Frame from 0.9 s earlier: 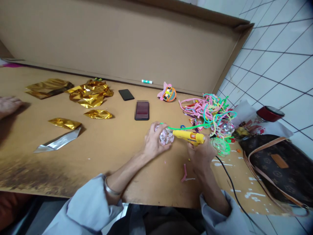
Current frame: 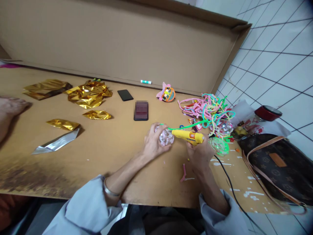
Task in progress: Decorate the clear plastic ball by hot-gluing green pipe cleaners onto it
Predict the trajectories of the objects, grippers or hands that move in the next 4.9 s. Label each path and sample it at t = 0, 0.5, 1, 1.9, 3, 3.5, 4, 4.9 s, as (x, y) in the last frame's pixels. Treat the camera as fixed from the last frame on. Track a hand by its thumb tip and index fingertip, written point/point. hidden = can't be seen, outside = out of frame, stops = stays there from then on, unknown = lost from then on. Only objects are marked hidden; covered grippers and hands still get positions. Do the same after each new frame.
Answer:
green pipe cleaner: (186, 127) (186, 128) (180, 127) (182, 126) (181, 146) (177, 147) (178, 146) (172, 151)
left hand: (168, 145)/(167, 127) (168, 145)/(167, 127) (167, 142)/(162, 123) (171, 144)/(165, 124) (172, 148)/(168, 127) (172, 148)/(167, 127) (172, 149)/(168, 128) (169, 149)/(164, 129)
right hand: (191, 141)/(196, 135) (191, 142)/(196, 136) (189, 140)/(196, 133) (189, 136)/(198, 128) (179, 143)/(170, 141) (175, 145)/(166, 141) (176, 145)/(169, 146) (172, 150)/(165, 147)

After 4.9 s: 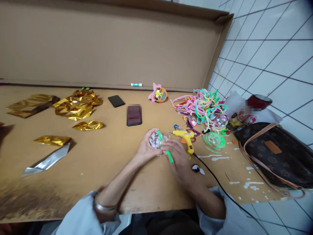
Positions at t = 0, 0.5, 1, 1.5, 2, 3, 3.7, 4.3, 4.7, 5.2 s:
clear plastic ball: (157, 140) (157, 139) (157, 139) (158, 140) (158, 140) (159, 141) (159, 140) (155, 139) (159, 142) (162, 144)
green pipe cleaner: (168, 153) (169, 152) (170, 150) (170, 150) (169, 150) (170, 148) (161, 134) (132, 121) (138, 122) (152, 129)
left hand: (164, 151)/(158, 131) (164, 151)/(159, 131) (164, 150)/(159, 130) (164, 150)/(160, 134) (163, 150)/(159, 134) (167, 150)/(162, 134) (167, 149)/(158, 133) (157, 140)/(149, 127) (163, 146)/(154, 130) (166, 153)/(159, 136)
right hand: (167, 152)/(158, 150) (168, 151)/(159, 150) (168, 150)/(160, 149) (169, 150)/(160, 149) (168, 150)/(159, 148) (168, 149)/(160, 147) (170, 145)/(166, 136) (179, 137)/(176, 135) (162, 151)/(169, 129) (159, 156)/(163, 134)

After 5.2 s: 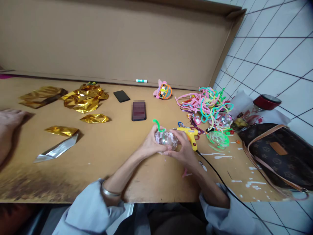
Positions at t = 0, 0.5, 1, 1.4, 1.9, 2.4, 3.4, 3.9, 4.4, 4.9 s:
green pipe cleaner: (157, 125) (160, 127) (162, 126) (162, 126) (161, 123) (166, 130) (166, 122) (164, 122) (170, 135) (178, 150)
right hand: (163, 151)/(168, 130) (163, 153)/(168, 132) (163, 153)/(167, 132) (164, 153)/(167, 132) (165, 154)/(168, 131) (165, 133)/(160, 134) (170, 136)/(170, 130) (169, 137)/(167, 131) (169, 137)/(166, 132) (171, 136)/(169, 138)

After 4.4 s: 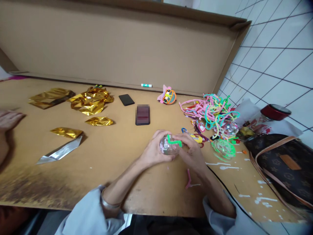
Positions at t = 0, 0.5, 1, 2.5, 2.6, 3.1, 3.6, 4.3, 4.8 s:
clear plastic ball: (169, 146) (167, 145) (168, 146) (169, 148) (170, 147) (160, 137) (163, 141) (166, 141) (167, 140)
green pipe cleaner: (174, 142) (182, 159) (179, 165) (183, 152) (182, 148) (137, 116) (143, 121) (145, 120) (146, 115)
left hand: (174, 156)/(173, 137) (173, 153)/(174, 138) (171, 154)/(176, 140) (174, 157)/(173, 139) (175, 156)/(172, 139) (159, 132)/(159, 127) (161, 132)/(163, 130) (162, 130)/(165, 130) (169, 142)/(162, 127)
right hand: (174, 144)/(170, 139) (176, 143)/(173, 146) (177, 145)/(176, 149) (177, 142)/(174, 144) (178, 141)/(174, 141) (178, 142)/(180, 129) (160, 155)/(170, 129) (163, 151)/(172, 130) (165, 153)/(178, 133)

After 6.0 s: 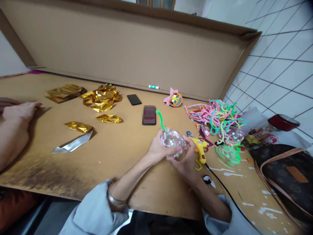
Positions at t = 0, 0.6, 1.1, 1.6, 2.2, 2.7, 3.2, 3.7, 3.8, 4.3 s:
clear plastic ball: (174, 144) (170, 141) (172, 142) (171, 144) (168, 140) (167, 141) (170, 143) (174, 147) stops
yellow hot glue gun: (200, 145) (200, 145) (200, 145) (200, 145) (196, 143) (196, 143) (205, 136) (195, 139) (195, 138) (193, 141)
green pipe cleaner: (161, 119) (163, 120) (167, 123) (167, 126) (162, 120) (162, 121) (167, 125) (173, 129) (175, 132) (178, 131)
left hand: (182, 149)/(172, 133) (178, 149)/(170, 132) (178, 152)/(172, 133) (177, 153)/(171, 134) (174, 148)/(167, 131) (173, 146)/(166, 131) (176, 151)/(169, 133) (180, 158)/(174, 137) (181, 159)/(176, 137) (181, 159)/(177, 138)
right hand: (168, 156)/(183, 138) (169, 155)/(182, 137) (168, 155)/(178, 137) (178, 150)/(177, 138) (203, 139)/(204, 140) (195, 147)/(202, 148) (198, 139)/(206, 138) (193, 144)/(198, 140) stops

